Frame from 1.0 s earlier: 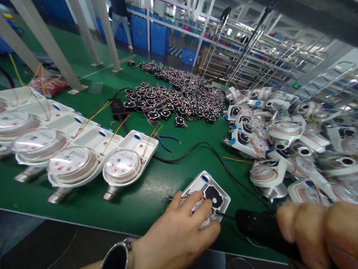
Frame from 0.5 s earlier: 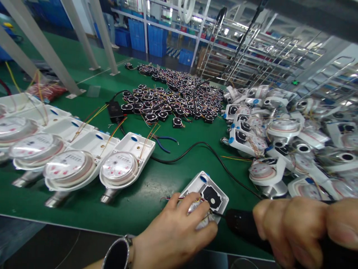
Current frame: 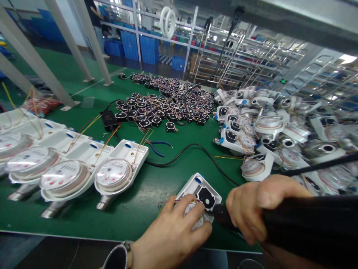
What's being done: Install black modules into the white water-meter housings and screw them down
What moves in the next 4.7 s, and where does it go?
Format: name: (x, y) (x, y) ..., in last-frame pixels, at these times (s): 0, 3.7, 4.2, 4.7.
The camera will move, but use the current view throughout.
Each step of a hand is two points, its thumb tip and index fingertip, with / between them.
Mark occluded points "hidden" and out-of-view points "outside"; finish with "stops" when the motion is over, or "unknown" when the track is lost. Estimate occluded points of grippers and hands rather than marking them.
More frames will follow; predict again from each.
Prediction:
black electric screwdriver: (291, 223) (188, 158) stops
white water-meter housing: (195, 203) outside hidden hidden
white water-meter housing: (120, 170) (120, 170) (120, 170) (111, 174)
left hand: (200, 234)/(210, 222) outside outside/(297, 250) (118, 201)/(127, 167)
right hand: (330, 213)/(268, 226) outside unknown

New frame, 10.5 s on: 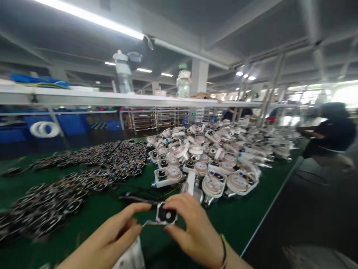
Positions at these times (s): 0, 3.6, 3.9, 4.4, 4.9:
white water-meter housing: (129, 259) hidden outside outside outside
black wired module: (167, 214) outside outside outside outside
right hand: (157, 237)/(153, 219) outside outside outside outside

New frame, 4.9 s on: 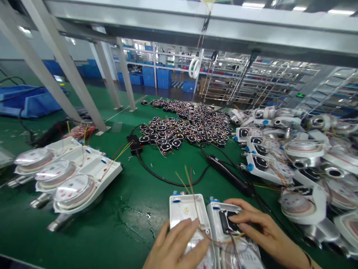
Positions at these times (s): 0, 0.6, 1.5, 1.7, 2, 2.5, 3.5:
white water-meter housing: (235, 241) (226, 229) stops
white water-meter housing: (176, 224) (189, 223) (189, 223) (189, 223) (189, 223) (189, 223) (193, 240)
black wired module: (166, 148) (166, 148) (177, 164) (183, 157) (209, 146) (224, 166) (223, 188)
right hand: (237, 223)/(228, 223) (216, 185)/(209, 178) (176, 167)/(175, 162) (182, 161)/(180, 155) (209, 151)/(206, 143) (226, 173)/(222, 163) (229, 195)/(220, 186)

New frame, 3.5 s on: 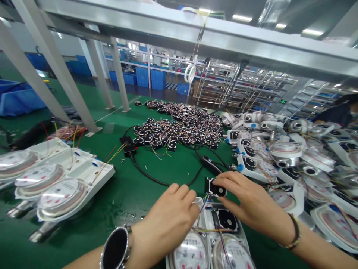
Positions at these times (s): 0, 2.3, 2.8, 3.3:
black electric screwdriver: (213, 167) (213, 167) (213, 167) (221, 172)
black wired module: (216, 188) (190, 211) (192, 210) (197, 213)
right hand: (222, 194)/(214, 186) (192, 215)/(183, 215) (198, 219)/(194, 216) (219, 173)/(220, 165)

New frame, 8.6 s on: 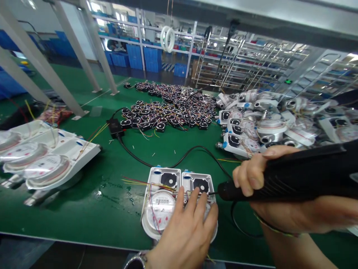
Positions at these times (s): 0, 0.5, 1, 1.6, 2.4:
black electric screwdriver: (291, 178) (320, 177) (348, 176) (313, 139) (286, 129)
left hand: (215, 226)/(217, 204) (215, 236)/(217, 205) (214, 250)/(218, 206) (217, 239)/(218, 206) (211, 230)/(217, 206)

